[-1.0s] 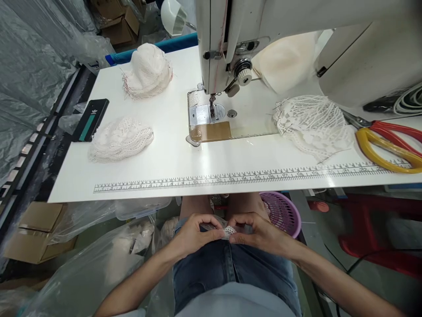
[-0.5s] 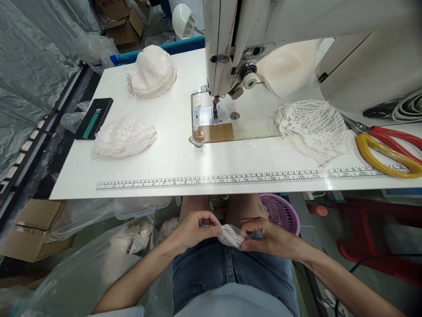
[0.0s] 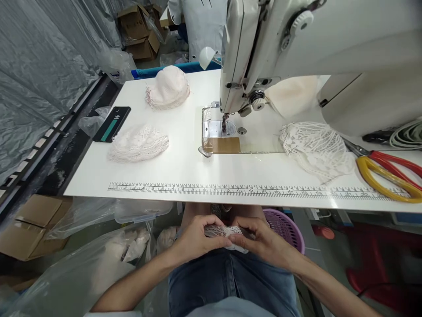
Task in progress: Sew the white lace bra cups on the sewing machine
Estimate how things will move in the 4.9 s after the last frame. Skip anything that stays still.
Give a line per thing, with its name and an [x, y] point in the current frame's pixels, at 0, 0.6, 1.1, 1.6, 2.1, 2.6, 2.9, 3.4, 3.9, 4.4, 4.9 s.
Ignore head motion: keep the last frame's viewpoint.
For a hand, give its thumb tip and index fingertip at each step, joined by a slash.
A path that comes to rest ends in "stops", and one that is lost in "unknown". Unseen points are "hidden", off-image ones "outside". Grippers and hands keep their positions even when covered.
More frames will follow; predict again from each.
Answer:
white lace bra cup: [228, 236] [206, 162] [214, 152] [220, 149] [216, 133] [215, 119] [215, 118] [215, 118] [216, 117] [215, 114] [210, 137]
left hand: [233, 241]/[226, 235] [221, 139]/[215, 139] [224, 135]/[221, 136] [222, 132]/[223, 135] [221, 132]/[224, 129] [225, 133]/[227, 138] [226, 133]/[229, 136] [227, 133]/[229, 137] [226, 133]/[229, 137] [223, 130]/[224, 135] [214, 123]/[214, 123]
right hand: [229, 234]/[239, 241] [235, 155]/[241, 164] [241, 142]/[226, 144] [239, 139]/[224, 143] [230, 149]/[222, 141] [234, 146]/[226, 142] [237, 144]/[228, 145] [237, 145]/[229, 145] [236, 144]/[228, 144] [234, 143]/[227, 142] [235, 140]/[228, 137]

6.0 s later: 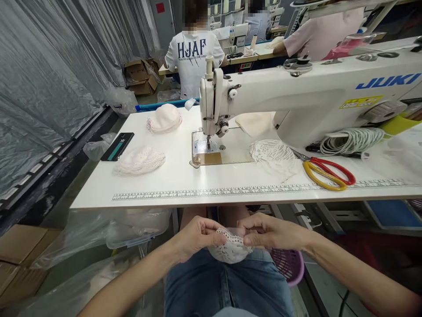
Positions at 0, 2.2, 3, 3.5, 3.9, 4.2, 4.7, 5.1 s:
white lace bra cup: [230, 246] [221, 228] [216, 241] [207, 237] [198, 238] [202, 243] [199, 242] [204, 246]
white lace bra cup: [274, 157] [270, 187] [225, 257] [212, 246] [200, 244] [203, 250] [200, 248] [205, 252]
left hand: [229, 240]/[231, 237] [217, 218]/[221, 229] [211, 228]/[223, 231] [202, 226]/[207, 232] [194, 232]/[200, 238] [198, 238]/[202, 245] [198, 254]/[200, 249] [202, 249]/[201, 252]
right hand: [243, 243]/[248, 250] [245, 199]/[239, 182] [218, 227]/[220, 230] [211, 218]/[216, 226] [209, 221]/[215, 233] [212, 235]/[207, 226] [209, 250]/[213, 248] [215, 251]/[214, 251]

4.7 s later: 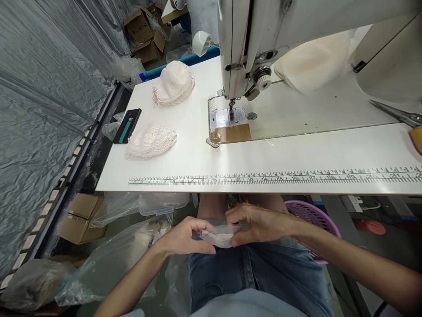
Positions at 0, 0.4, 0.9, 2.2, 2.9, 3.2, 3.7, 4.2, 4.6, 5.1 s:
white lace bra cup: [221, 235] [226, 238] [230, 245] [232, 246] [225, 237] [231, 242] [229, 247] [232, 243] [235, 245] [241, 247]
white lace bra cup: [222, 237] [227, 240] [231, 247] [233, 247] [226, 237] [232, 242] [230, 248] [233, 245] [236, 247] [241, 249]
left hand: [219, 250]/[222, 242] [225, 243]/[223, 243] [228, 249]/[228, 247] [221, 247]/[221, 246] [209, 235]/[209, 238] [215, 245]/[215, 246] [227, 250]/[229, 246] [226, 249]/[231, 240] [227, 248]/[236, 243] [236, 252]/[238, 250]
right hand: [233, 246]/[238, 243] [240, 247]/[239, 244] [240, 258]/[237, 250] [249, 245]/[246, 247] [248, 235]/[242, 229] [256, 246]/[246, 244] [241, 249]/[243, 255] [241, 248]/[244, 253] [246, 251]/[248, 255] [252, 255]/[250, 257]

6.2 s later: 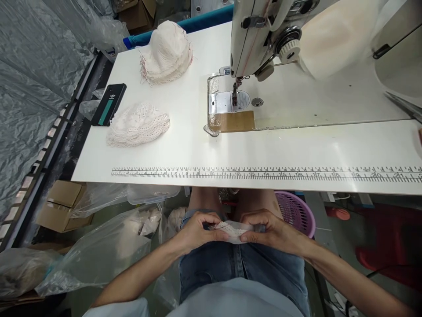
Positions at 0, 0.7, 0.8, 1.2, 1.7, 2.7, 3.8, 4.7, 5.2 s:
white lace bra cup: [232, 232] [236, 238] [235, 237] [235, 236] [233, 236] [225, 240] [219, 228] [227, 233] [234, 242]
white lace bra cup: [233, 233] [236, 240] [235, 240] [236, 239] [233, 239] [226, 244] [307, 143] stops
left hand: [232, 237]/[228, 233] [235, 236]/[233, 237] [235, 237]/[233, 237] [235, 235]/[233, 237] [231, 239]/[231, 233] [227, 237]/[223, 230] [222, 227]/[222, 206] [229, 226]/[228, 230] [238, 237]/[233, 239]
right hand: [241, 238]/[244, 243] [239, 244]/[243, 244] [239, 241]/[243, 243] [238, 240]/[241, 242] [238, 238]/[241, 239] [230, 240]/[236, 235] unknown

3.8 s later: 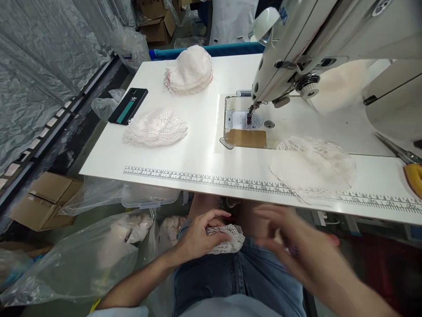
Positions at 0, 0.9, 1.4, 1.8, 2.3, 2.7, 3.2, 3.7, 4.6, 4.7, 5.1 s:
white lace bra cup: [226, 239] [234, 244] [240, 255] [238, 256] [242, 260] [249, 250] [246, 253] [253, 252] [251, 251] [254, 251] [248, 246]
left hand: [230, 238]/[229, 216] [235, 238]/[234, 242] [245, 250]/[239, 252] [237, 249]/[235, 253] [251, 257]/[240, 256] [254, 247]/[244, 248] [257, 253]/[248, 252] [261, 250]/[249, 249] [258, 248]/[249, 248] [258, 248]/[251, 250] [254, 246]/[252, 236]

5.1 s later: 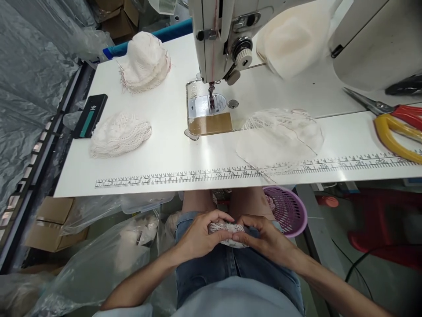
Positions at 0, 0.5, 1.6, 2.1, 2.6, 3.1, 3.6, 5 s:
white lace bra cup: [228, 232] [226, 229] [228, 234] [227, 231] [227, 229] [231, 232] [224, 235] [196, 128]
left hand: [233, 232]/[233, 222] [235, 233]/[231, 224] [228, 234]/[224, 234] [233, 240]/[225, 234] [227, 227]/[226, 231] [225, 228]/[222, 230] [225, 224]/[223, 230] [205, 100]/[198, 104]
right hand: [231, 232]/[240, 239] [231, 229]/[237, 236] [237, 248]/[236, 244] [231, 235]/[238, 242] [231, 229]/[236, 239] [242, 244]/[246, 248] [228, 231]/[243, 239] [232, 120]/[215, 124]

